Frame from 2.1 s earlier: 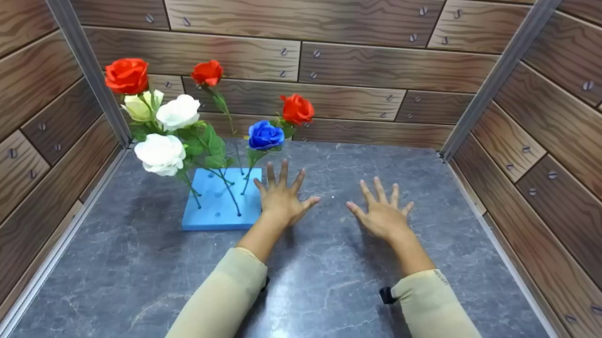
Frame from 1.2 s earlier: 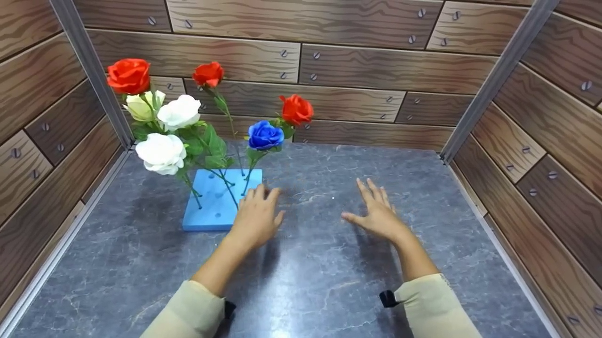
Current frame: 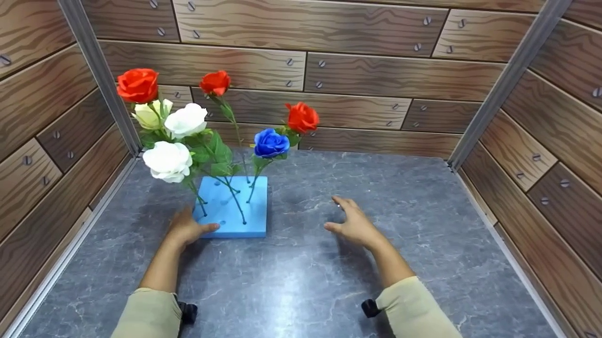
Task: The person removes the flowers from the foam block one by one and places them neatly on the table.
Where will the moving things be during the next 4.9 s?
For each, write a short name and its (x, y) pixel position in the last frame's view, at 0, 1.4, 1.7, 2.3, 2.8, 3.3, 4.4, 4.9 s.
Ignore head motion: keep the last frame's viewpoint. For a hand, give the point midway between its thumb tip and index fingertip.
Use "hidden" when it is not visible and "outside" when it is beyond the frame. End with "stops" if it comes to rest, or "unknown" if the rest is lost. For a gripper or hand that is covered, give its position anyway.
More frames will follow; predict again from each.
white rose with leafy stem: (215, 161) (215, 161) (215, 161) (217, 161) (220, 159) (237, 155) (261, 142) (290, 132)
right hand: (336, 213) (258, 215) (251, 216) (251, 216) (252, 215) (254, 211) (270, 206) (287, 203)

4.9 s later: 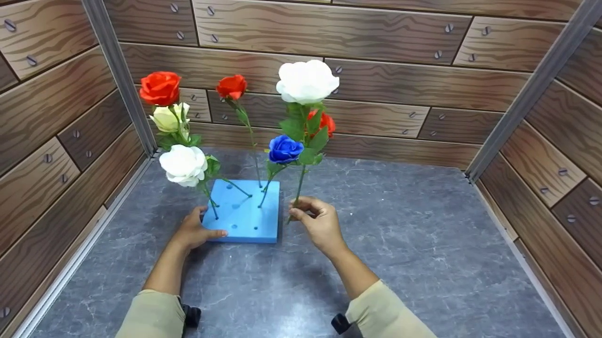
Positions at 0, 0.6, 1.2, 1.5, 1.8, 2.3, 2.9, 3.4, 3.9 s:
white rose with leafy stem: (306, 139) (336, 138) (360, 138) (355, 147) (344, 158) (326, 176) (307, 190) (306, 194) (304, 195)
right hand: (300, 211) (323, 209) (342, 206) (343, 208) (340, 215) (330, 227) (318, 235) (313, 235) (312, 235)

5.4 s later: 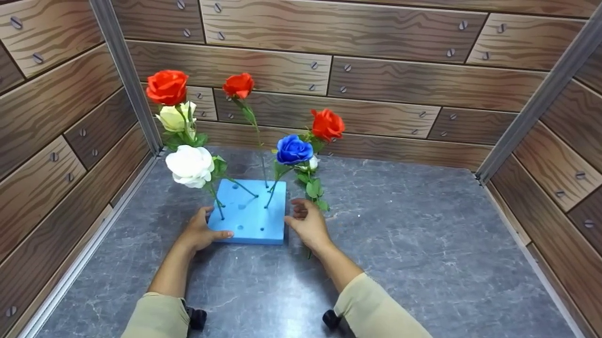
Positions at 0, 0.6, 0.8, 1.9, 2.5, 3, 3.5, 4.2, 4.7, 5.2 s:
blue rose with leafy stem: (280, 171) (280, 171) (280, 171) (277, 175) (282, 179) (291, 175) (298, 169) (318, 170) (337, 172) (358, 169)
right hand: (298, 213) (279, 206) (279, 204) (276, 204) (277, 205) (281, 202) (288, 201) (304, 204) (322, 207) (342, 209)

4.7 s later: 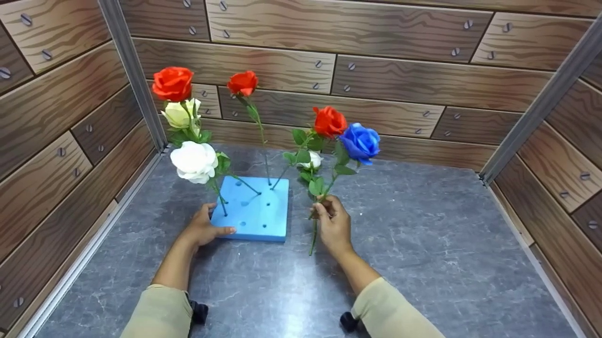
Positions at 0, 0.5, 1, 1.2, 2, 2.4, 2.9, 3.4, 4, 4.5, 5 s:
blue rose with leafy stem: (340, 170) (361, 168) (356, 174) (353, 178) (337, 192) stops
right hand: (324, 204) (344, 207) (347, 215) (348, 216) (344, 224) (343, 227) (341, 229) (342, 230) (341, 226) (332, 212) (316, 200)

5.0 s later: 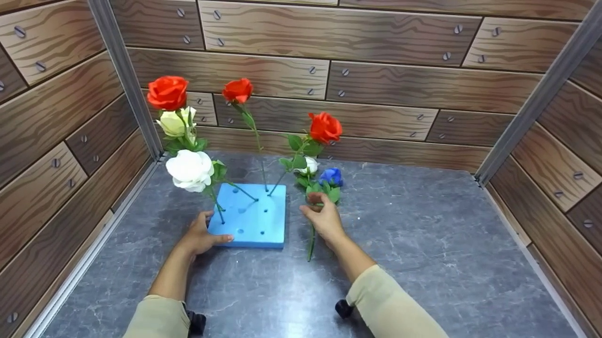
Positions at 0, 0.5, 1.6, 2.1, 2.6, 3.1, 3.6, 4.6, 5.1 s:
red rose with leafy stem: (296, 158) (296, 158) (298, 159) (295, 162) (297, 159) (308, 142) (311, 142) (306, 163) (312, 172)
right hand: (313, 205) (302, 196) (285, 186) (283, 189) (284, 187) (292, 180) (294, 183) (306, 200) (313, 207)

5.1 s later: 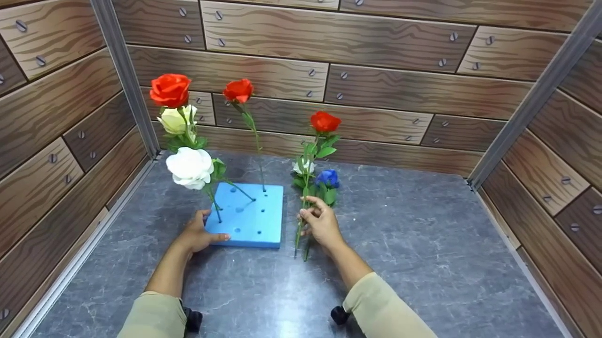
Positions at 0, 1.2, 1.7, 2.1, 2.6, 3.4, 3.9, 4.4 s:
red rose with leafy stem: (309, 173) (334, 185) (344, 190) (349, 197) (349, 209) stops
right hand: (310, 208) (337, 218) (349, 223) (355, 228) (358, 236) stops

